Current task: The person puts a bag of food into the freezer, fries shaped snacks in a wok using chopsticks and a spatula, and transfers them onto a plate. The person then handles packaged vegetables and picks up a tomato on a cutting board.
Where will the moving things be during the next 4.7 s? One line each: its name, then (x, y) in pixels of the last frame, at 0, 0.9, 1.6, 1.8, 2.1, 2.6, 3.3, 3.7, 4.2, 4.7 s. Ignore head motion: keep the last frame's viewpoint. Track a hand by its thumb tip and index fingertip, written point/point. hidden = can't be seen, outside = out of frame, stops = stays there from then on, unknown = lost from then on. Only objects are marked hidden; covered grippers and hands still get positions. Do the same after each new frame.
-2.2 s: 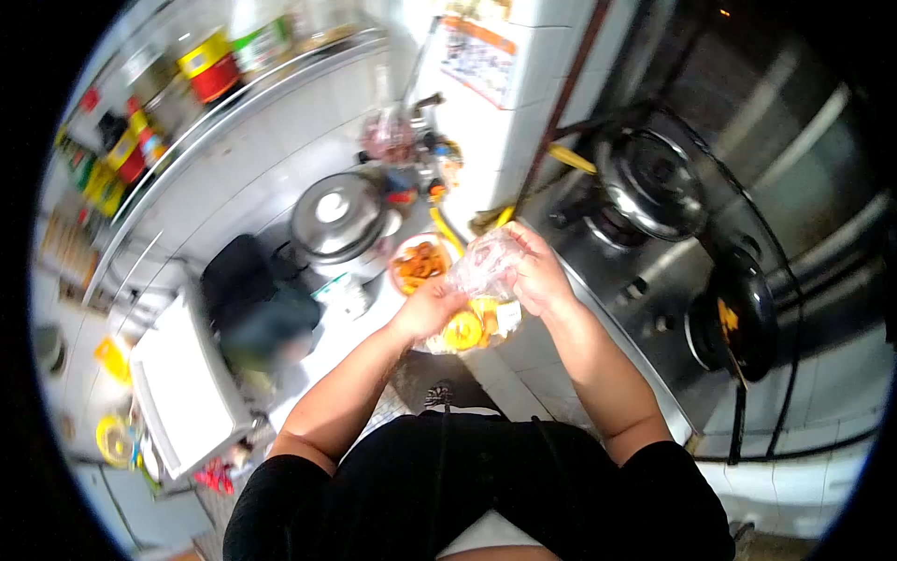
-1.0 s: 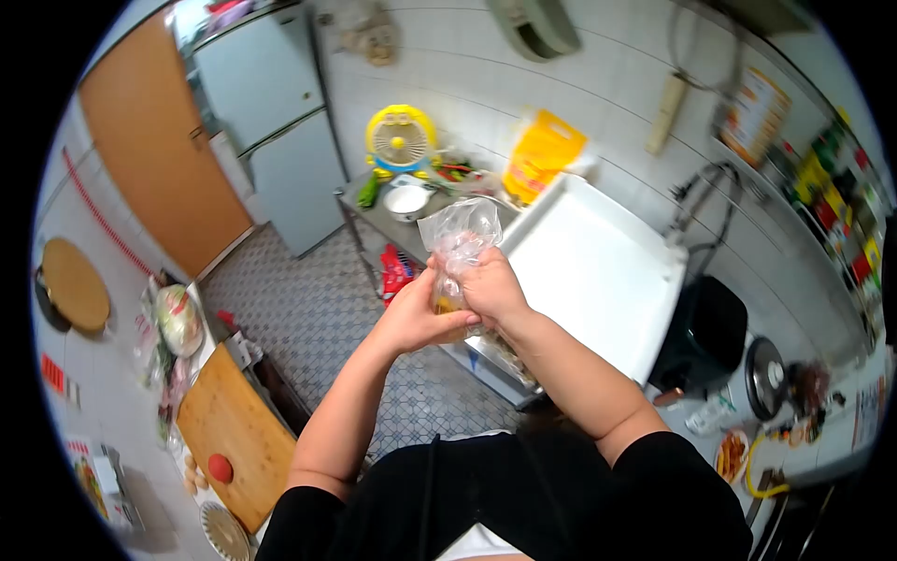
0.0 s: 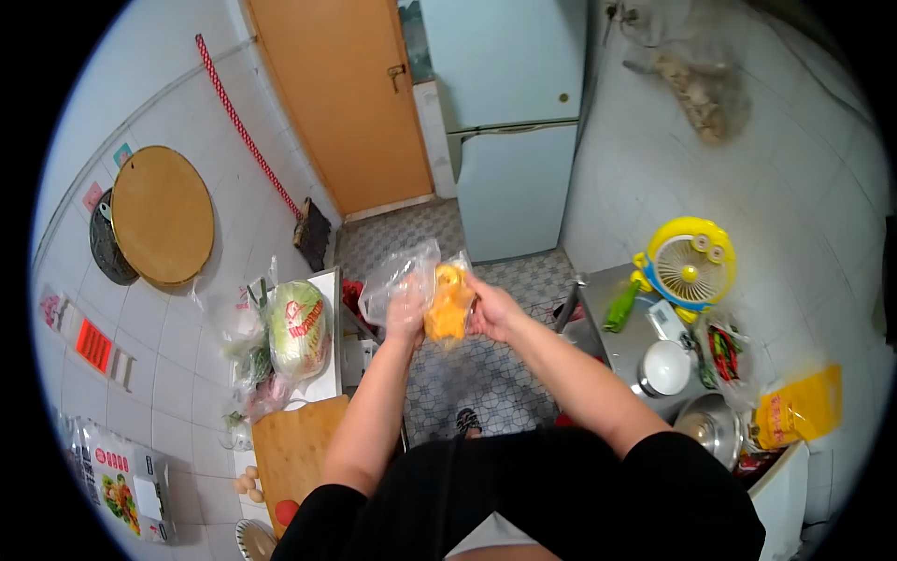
clear plastic bag of yellow snacks: (432, 295) (411, 182) (437, 173) (473, 172) (501, 181) (512, 186) (500, 168) (501, 183) (508, 162) hidden
pale blue freezer door: (514, 192) (515, 179) (535, 189) (564, 201) (591, 210) stops
left hand: (428, 279)/(433, 270) (412, 173)/(409, 174) (436, 163)/(439, 167) (467, 158)/(477, 163) (496, 166)/(500, 173) (506, 177)/(515, 178) (497, 153)/(497, 157) (501, 167)/(493, 174) (514, 175)/(513, 179) (501, 156)/(499, 155)
right hand: (469, 276)/(449, 292) (457, 140)/(468, 144) (505, 169)/(521, 170) (541, 163)/(565, 154) (579, 170)/(604, 154) stops

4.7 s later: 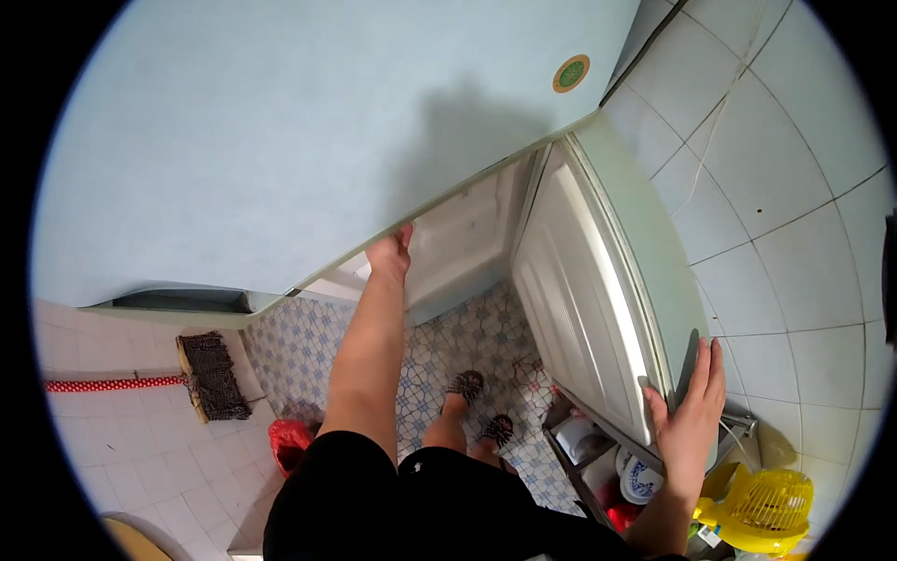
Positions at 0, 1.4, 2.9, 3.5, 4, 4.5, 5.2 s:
pale blue freezer door: (603, 295) (400, 285) hidden hidden hidden hidden hidden
left hand: (393, 222)/(388, 214) (290, 332)/(291, 322) unknown
right hand: (652, 390)/(708, 340) (303, 340)/(314, 305) unknown

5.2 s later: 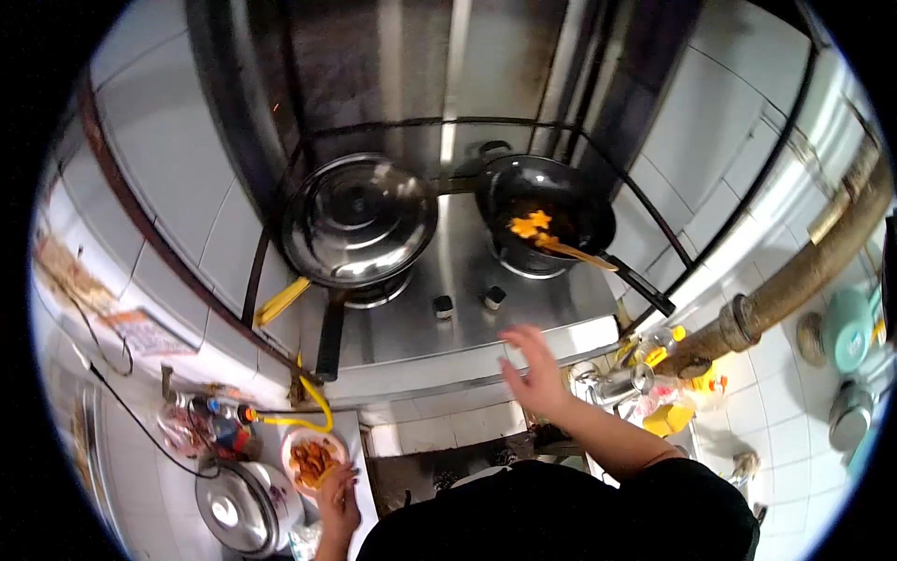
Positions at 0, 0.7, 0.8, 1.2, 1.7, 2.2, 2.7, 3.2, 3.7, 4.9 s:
pair of wooden chopsticks: (341, 491) (490, 268) (497, 255) (542, 244) (548, 234) (515, 208) (521, 216) (520, 215) (543, 225) (516, 281)
wooden spatula: (575, 252) (583, 257) (588, 257) (631, 256) (632, 251) (628, 256) stops
star-shaped snack: (545, 238) (545, 238) (545, 238) (545, 238) (545, 238) (555, 233) (568, 238) (603, 230) stops
left hand: (351, 482)/(351, 475) (477, 268)/(490, 259) (498, 245)/(501, 247) (559, 236)/(553, 231) (565, 227)/(557, 227) (511, 181)/(513, 198) (530, 192)/(527, 211) (530, 190)/(529, 208) (560, 209)/(552, 220) (524, 304)/(524, 294)
right hand: (502, 361)/(501, 334) (598, 267)/(593, 250) (599, 264)/(594, 250) (652, 279)/(655, 264) (659, 292)/(659, 278) (656, 296)/(654, 283) (656, 296)/(653, 283) (656, 300)/(651, 284) (653, 298)/(643, 280) (650, 297)/(637, 276)

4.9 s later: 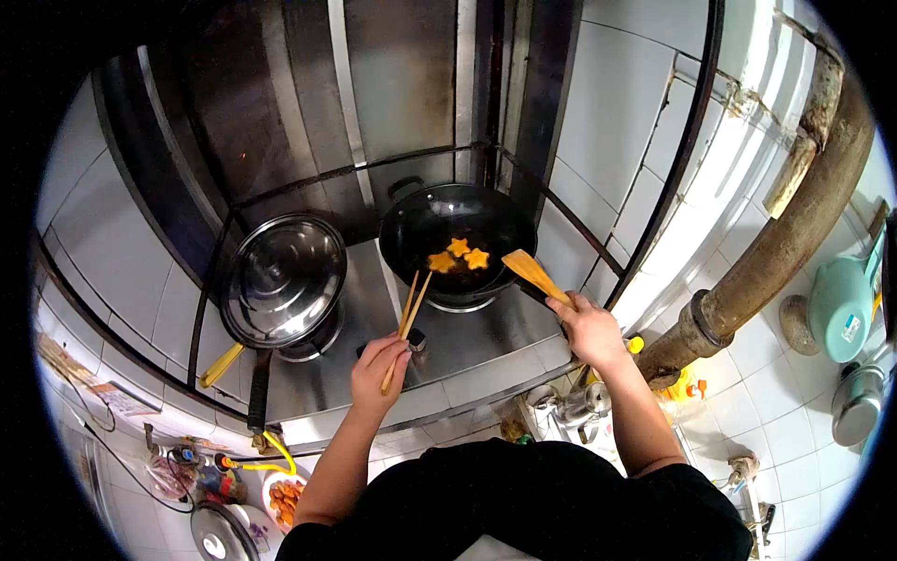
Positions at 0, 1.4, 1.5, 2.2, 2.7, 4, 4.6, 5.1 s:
pair of wooden chopsticks: (405, 330) (405, 332) (406, 333) (407, 331) (407, 333) (391, 341) (387, 335) (397, 331)
wooden spatula: (540, 279) (537, 273) (538, 273) (538, 273) (537, 276) (482, 265) stops
left hand: (408, 354)/(404, 344) (405, 362)/(404, 353) (405, 362)/(404, 353) (404, 362)/(405, 353) (407, 359)/(406, 351) (392, 363)/(392, 354) (389, 353)/(387, 343) (399, 350)/(397, 340)
right hand: (571, 321)/(552, 300) (577, 328)/(559, 292) (580, 327)/(559, 292) (584, 325)/(558, 291) (562, 310)/(560, 290) (498, 271)/(499, 274) (514, 271)/(513, 273) (506, 279)/(508, 283)

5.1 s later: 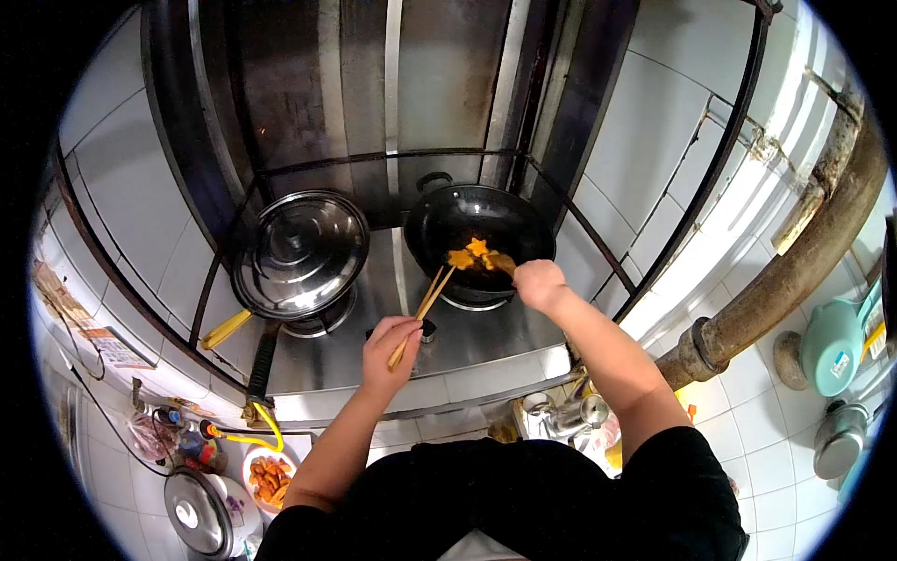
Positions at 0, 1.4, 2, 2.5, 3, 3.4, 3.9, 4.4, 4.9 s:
pair of wooden chopsticks: (421, 316) (416, 223) (445, 232) (477, 231) (446, 209) (433, 213) (479, 256) (469, 225) (471, 222)
wooden spatula: (510, 266) (561, 274) stops
star-shaped snack: (460, 258) (451, 235) (471, 260) stops
star-shaped snack: (476, 247) (476, 247) (476, 247) (476, 247) (470, 229) (473, 241) stops
star-shaped snack: (491, 259) (500, 261) (500, 261) (500, 261) (500, 261) (500, 261) (500, 261) (511, 237) (523, 226)
left hand: (420, 335)/(419, 325) (405, 201)/(409, 218) (451, 222)/(441, 228) (487, 224)/(481, 225) (433, 181)/(435, 198) (431, 192)/(428, 206) (487, 241)/(479, 244) (466, 205)/(464, 219) (470, 208)/(461, 218)
right hand: (525, 282)/(525, 287) (588, 326)/(576, 296) stops

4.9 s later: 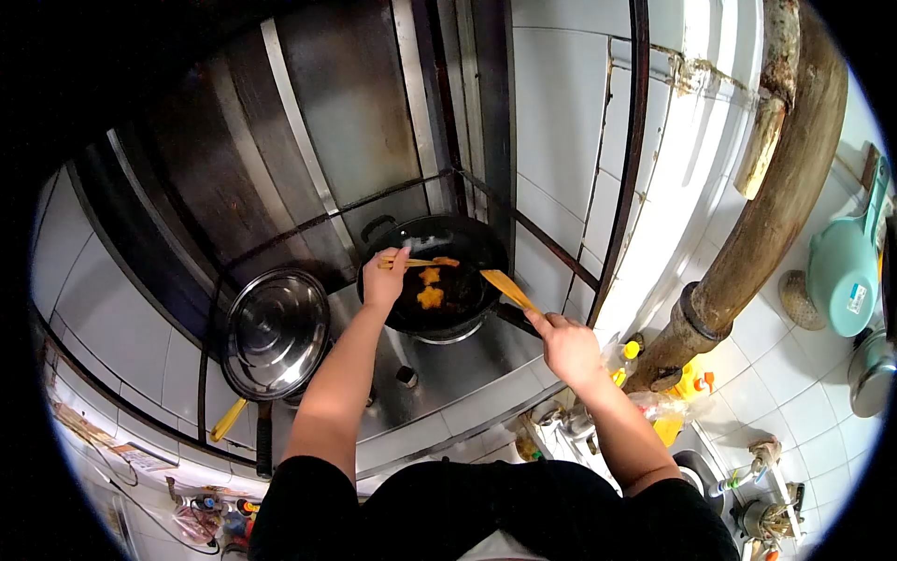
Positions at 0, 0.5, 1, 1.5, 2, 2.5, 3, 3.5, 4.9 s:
pair of wooden chopsticks: (412, 262) (442, 246) (421, 270) (426, 275) (393, 363) (390, 374) (386, 373) (390, 371) (395, 370)
star-shaped snack: (446, 261) (479, 265) (479, 265) (457, 291) stops
left hand: (406, 250)/(402, 262) (443, 235)/(438, 246) (423, 258)/(418, 268) (431, 258)/(427, 269) (405, 381)/(397, 372) (399, 399)/(394, 390) stops

